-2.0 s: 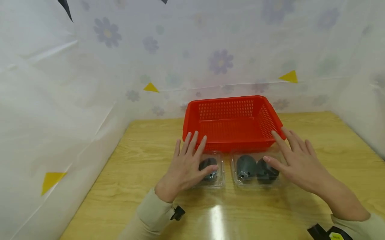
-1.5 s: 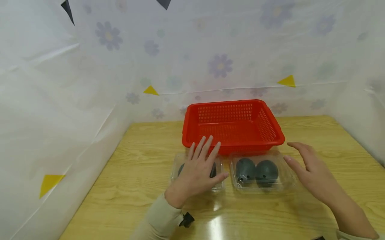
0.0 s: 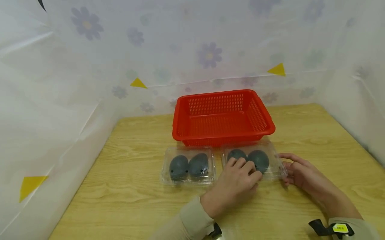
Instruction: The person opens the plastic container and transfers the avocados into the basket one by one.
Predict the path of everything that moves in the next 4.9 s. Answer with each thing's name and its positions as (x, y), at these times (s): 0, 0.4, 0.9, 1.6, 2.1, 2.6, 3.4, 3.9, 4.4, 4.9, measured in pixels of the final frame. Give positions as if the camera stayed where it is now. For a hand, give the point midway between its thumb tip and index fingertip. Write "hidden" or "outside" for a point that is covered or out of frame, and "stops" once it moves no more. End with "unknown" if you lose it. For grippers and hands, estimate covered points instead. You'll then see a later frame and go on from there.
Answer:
left hand: (258, 177) (255, 172) (256, 169) (265, 167) (266, 167) (265, 165) (262, 166) (263, 160) (255, 150) (232, 132)
right hand: (282, 161) (282, 161) (282, 161) (281, 161) (281, 163) (281, 165) (282, 164) (281, 165) (280, 166) (280, 170)

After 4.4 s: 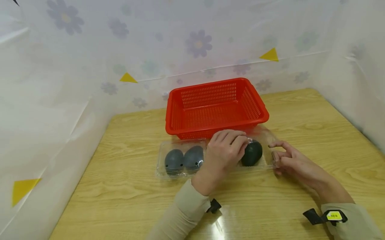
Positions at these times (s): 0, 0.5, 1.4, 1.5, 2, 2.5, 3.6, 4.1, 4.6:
clear plastic clamshell container: (245, 150) (245, 156) stops
dark green avocado: (251, 153) (251, 153) (251, 153) (251, 153) (251, 153) (251, 153) (229, 167) (231, 170) (233, 168)
left hand: (248, 140) (224, 123) (223, 136) (224, 142) (235, 166) stops
right hand: (274, 154) (274, 158) (276, 169) (277, 169) (280, 169) (279, 167) (255, 171) (251, 175) (255, 171)

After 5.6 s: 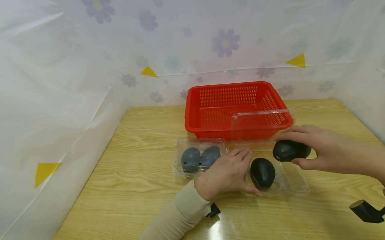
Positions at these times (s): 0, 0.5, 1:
dark green avocado: (291, 149) (291, 122) (284, 95)
right hand: (286, 153) (286, 126) (280, 99)

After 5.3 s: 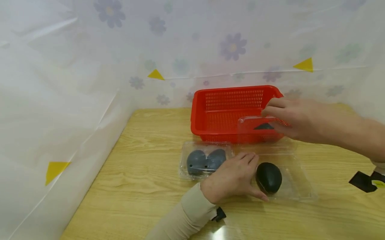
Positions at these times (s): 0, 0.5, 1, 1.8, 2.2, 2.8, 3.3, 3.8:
dark green avocado: (269, 178) (269, 178) (268, 178) (277, 175) (282, 176) (279, 183) (278, 182) (283, 171)
right hand: (270, 125) (269, 158) (272, 188) (281, 178) (281, 179) (276, 186) (272, 184) (274, 173)

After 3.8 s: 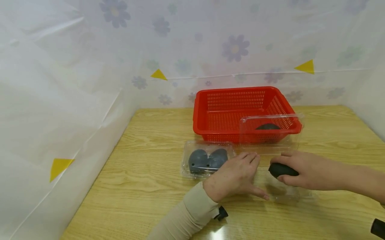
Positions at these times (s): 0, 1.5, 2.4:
dark green avocado: (284, 171) (292, 94) (277, 81)
right hand: (275, 173) (284, 98) (271, 83)

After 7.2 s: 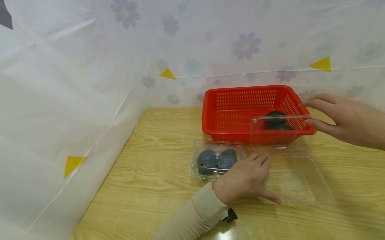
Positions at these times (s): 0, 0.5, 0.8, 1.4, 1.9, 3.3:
clear plastic clamshell container: (289, 171) (289, 170) (289, 171) (288, 171) (288, 171) (305, 175)
left hand: (278, 182) (277, 183) (278, 182) (277, 182) (278, 181) (295, 187)
right hand: (305, 117) (296, 151) (292, 165) (284, 174) (284, 174) (306, 186)

